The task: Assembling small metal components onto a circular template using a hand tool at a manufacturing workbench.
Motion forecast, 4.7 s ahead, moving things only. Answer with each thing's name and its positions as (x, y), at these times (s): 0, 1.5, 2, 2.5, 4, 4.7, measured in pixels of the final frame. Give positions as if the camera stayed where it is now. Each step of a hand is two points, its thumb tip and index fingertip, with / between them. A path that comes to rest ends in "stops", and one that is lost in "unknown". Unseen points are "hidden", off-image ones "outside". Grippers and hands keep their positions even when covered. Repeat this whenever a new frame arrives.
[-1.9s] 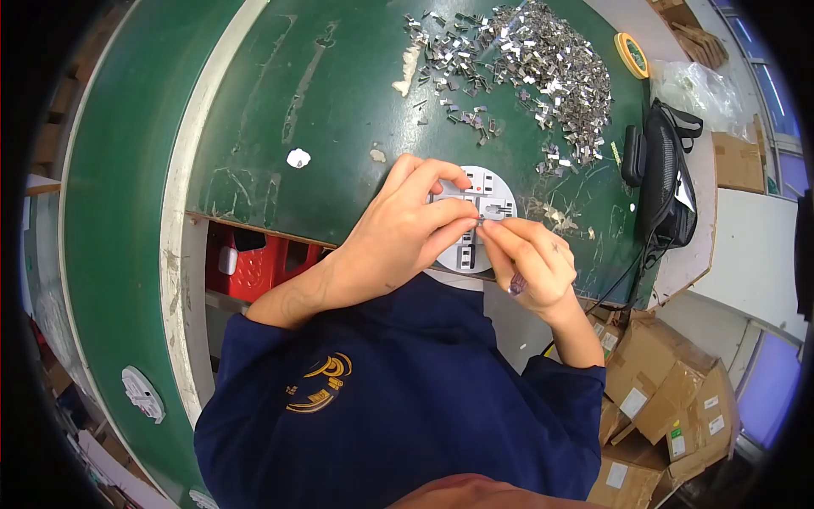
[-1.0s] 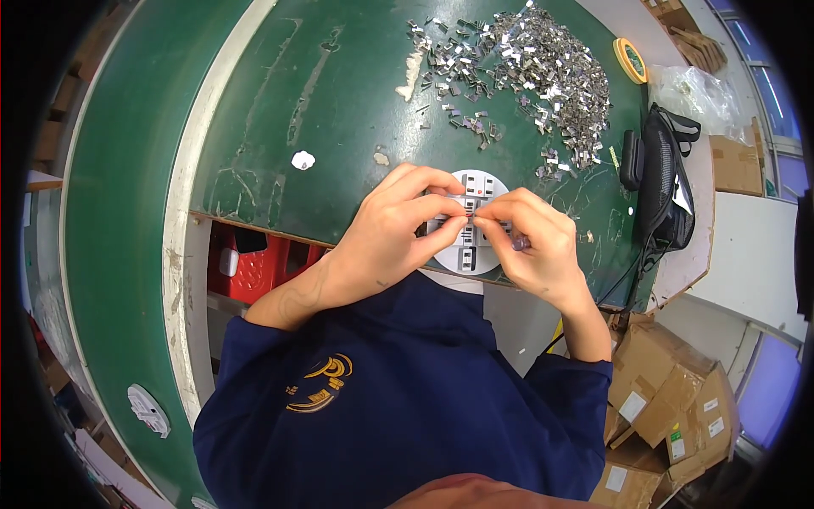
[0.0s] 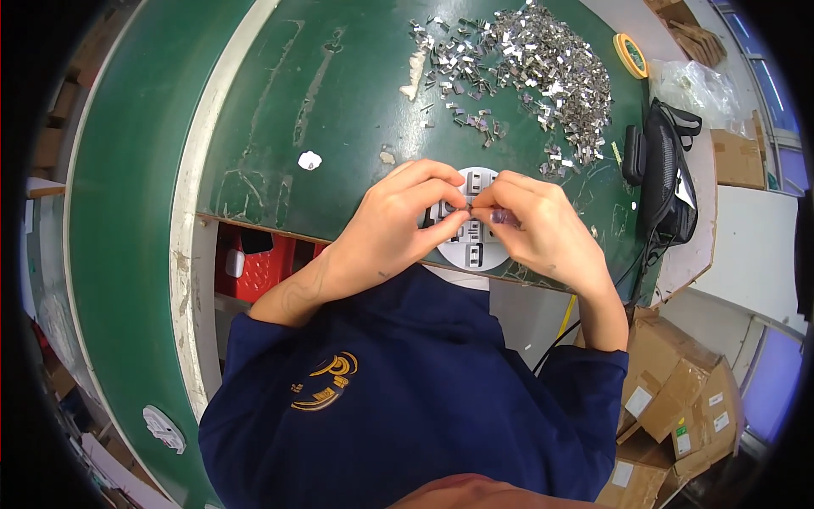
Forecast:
round grey plastic template: (469, 219) (478, 219) (472, 218) hidden (112, 157) (112, 157)
purple-handled hand tool: (501, 216) (589, 200) (586, 194) (587, 212) (569, 168) (512, 140)
left hand: (456, 220)/(458, 201) (466, 269)/(477, 164) (467, 270)/(477, 165) unknown
right hand: (488, 205)/(493, 210) (577, 164)/(550, 206) (565, 155)/(544, 200) (569, 167)/(545, 211) (534, 156)/(534, 170) (501, 143)/(504, 130)

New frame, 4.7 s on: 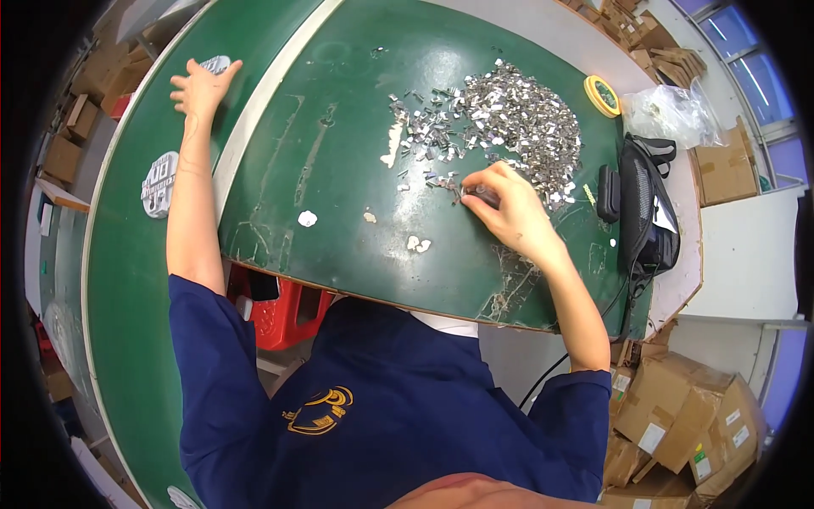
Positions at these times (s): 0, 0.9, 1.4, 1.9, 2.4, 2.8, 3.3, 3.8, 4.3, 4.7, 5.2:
round grey plastic template: (211, 69) (373, 117) (445, 275) stops
purple-handled hand tool: (483, 195) (512, 174) (514, 209) (524, 247) (522, 267) (514, 276) (508, 276) (522, 277) (510, 281) (505, 280) (479, 290)
small metal clip: hidden hidden hidden (472, 251) (468, 268) (471, 268) (472, 264) (474, 267) (466, 266) (463, 261) (454, 262)
left hand: (233, 64)/(194, 62) (390, 180)/(361, 62) (429, 320)/(459, 239) (453, 294)/(456, 250) (455, 277)/(460, 264) (443, 285)/(454, 273) (442, 277)/(447, 263) (449, 277)/(456, 268) (451, 271)/(456, 265) (446, 268)/(454, 257) (440, 268)/(451, 255)
right hand: (473, 198)/(476, 186) (497, 180)/(491, 162) (499, 209)/(496, 201) (479, 253)/(473, 249) (478, 268)/(476, 262) (479, 271)/(479, 265) (481, 267)/(482, 262) (487, 267)/(485, 260) (477, 270)/(474, 261) (472, 266)/(473, 257) (468, 269)/(464, 260)

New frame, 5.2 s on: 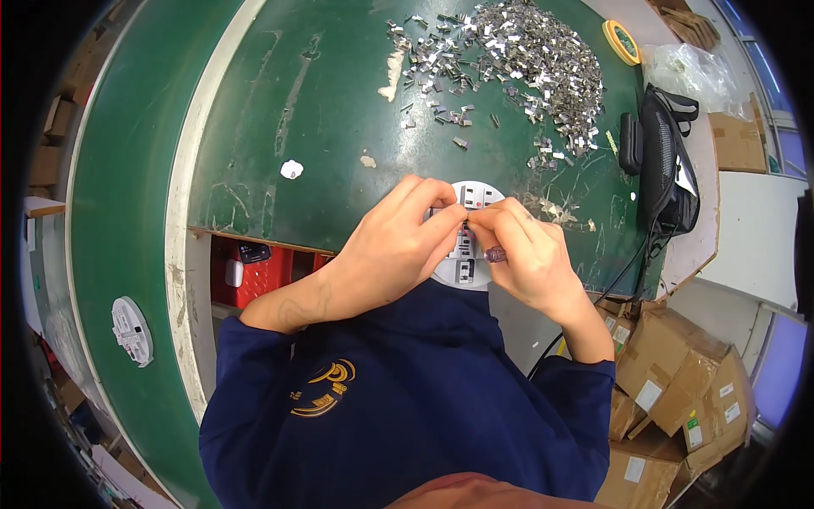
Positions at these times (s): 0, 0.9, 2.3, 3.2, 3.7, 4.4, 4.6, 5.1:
purple-handled hand tool: (496, 255) (554, 208) (552, 144) (568, 188) (569, 215) (539, 269) (539, 269) (538, 253)
small metal clip: hidden hidden hidden (487, 181) (500, 215) (489, 223) stops
left hand: (449, 228)/(463, 213) (458, 241)/(461, 207) (465, 281)/(462, 181) (466, 191)/(479, 168) (477, 222)/(489, 209) (468, 231)/(473, 218) stops
right hand: (482, 229)/(479, 219) (507, 195)/(513, 220) (512, 134)/(511, 157) (487, 189)/(480, 168) (499, 221)/(497, 206) (494, 231)/(502, 223) stops

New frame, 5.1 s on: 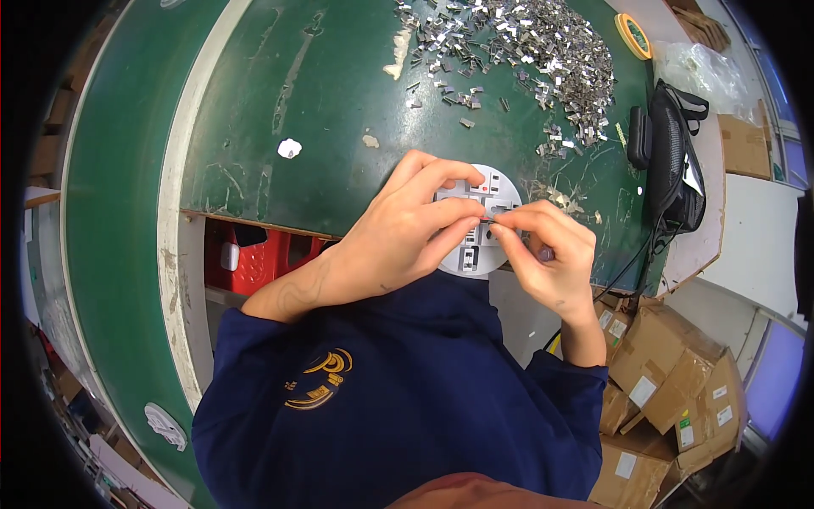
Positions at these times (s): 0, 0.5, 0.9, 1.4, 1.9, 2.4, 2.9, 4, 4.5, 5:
round grey plastic template: (469, 219) (468, 219) (464, 219) (464, 224) (465, 236) (463, 225) (232, 106) (101, 186) stops
round grey plastic template: hidden (144, 30) (144, 30) (144, 30) (144, 30) (144, 30) (144, 30) (397, 42) (494, 196) (494, 189)
purple-handled hand tool: (544, 253) (520, 234) (516, 217) (496, 220) (634, 223) (572, 230) (658, 212) (533, 134) (573, 205) (557, 199)
small metal clip: (487, 219) (474, 212) (472, 206) (471, 204) hidden hidden hidden hidden hidden hidden
left hand: (467, 227)/(479, 214) (457, 215)/(458, 206) (456, 212)/(458, 201) (455, 209)/(458, 196) (469, 246)/(481, 176) (467, 273)/(485, 166) (288, 143)/(207, 68) (409, 92)/outside (446, 244)/(481, 157) (454, 219)/(466, 206)
right hand: (500, 228)/(503, 219) (490, 220)/(489, 211) (492, 215)/(493, 209) (495, 223)/(487, 207) (612, 168)/(583, 235) (546, 189)/(527, 239) (639, 179)/(619, 225) (504, 132)/(502, 122) (519, 205)/(517, 190) (510, 201)/(508, 192)

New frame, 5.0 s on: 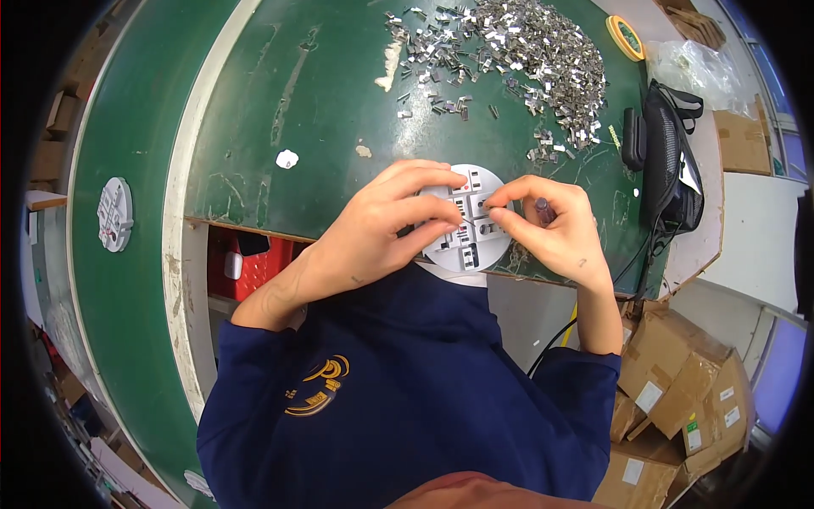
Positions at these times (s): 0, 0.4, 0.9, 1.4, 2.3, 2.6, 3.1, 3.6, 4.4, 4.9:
round grey plastic template: (460, 218) (466, 224) (467, 217) (464, 213) (463, 209) (461, 212) (464, 208) (464, 206) (466, 188) (469, 183)
purple-handled hand tool: (544, 210) (554, 213) (555, 210) (547, 210) (506, 228) (505, 219) (578, 175) (578, 166) (541, 108) (534, 144)
small metal clip: (485, 209) (489, 212) (489, 211) (486, 209) (468, 201) (467, 202) hidden hidden hidden hidden
small metal clip: (493, 112) (493, 112) (493, 112) (493, 112) (493, 112) (493, 112) (493, 112) (493, 112) (508, 96) (485, 127)
left hand: (444, 234)/(454, 222) (462, 230)/(471, 212) (466, 223)/(476, 209) (466, 221)/(473, 207) (450, 211)/(452, 200) (453, 211)/(451, 201) (461, 242)/(468, 172) (469, 269)/(466, 158) (472, 234)/(467, 131) (471, 133)/(471, 121)
right hand: (497, 214)/(495, 205) (504, 217)/(502, 208) (505, 216)/(501, 208) (498, 212)/(496, 205) (484, 207)/(480, 198) (485, 211)/(484, 203) (528, 159)/(535, 199) (538, 132)/(546, 197) (519, 99)/(522, 89) (499, 136)/(500, 124)

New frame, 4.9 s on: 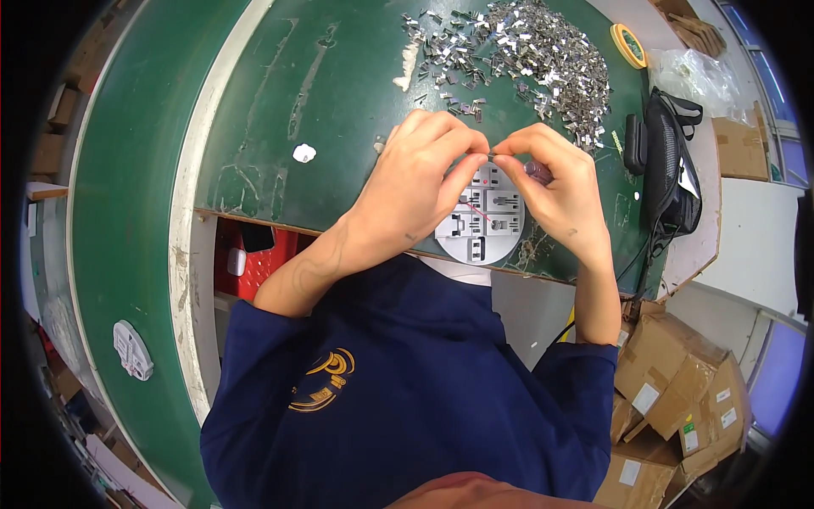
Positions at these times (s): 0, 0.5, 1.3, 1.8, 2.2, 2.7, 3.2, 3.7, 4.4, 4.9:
round grey plastic template: (476, 213) (476, 213) (475, 211) (474, 212) (475, 214) (475, 211) (473, 212) (477, 212) (480, 211) (199, 90)
purple-handled hand tool: (537, 171) (552, 229) (532, 268) (536, 254) (521, 226) (509, 220) (511, 215) (542, 196) (583, 212) (652, 187)
small metal clip: (490, 155) (493, 172) (493, 214) (492, 213) (480, 207) (479, 202) (477, 201) hidden hidden hidden
left hand: (476, 161)/(475, 149) (481, 175)/(478, 181) (472, 216)/(477, 208) (471, 218)/(476, 209) (464, 214)/(464, 205) (461, 210)/(466, 196) (462, 212)/(465, 197) (462, 230)/(472, 186) (481, 262)/(488, 158) (243, 114)/(166, 73)
right hand: (502, 162)/(504, 150) (510, 180)/(504, 163) (502, 225)/(509, 220) (502, 224)/(510, 215) (503, 210)/(499, 203) (514, 210)/(504, 199) (512, 214)/(500, 201) (507, 190)/(531, 207) (562, 167)/(543, 228) (626, 142)/(610, 189)

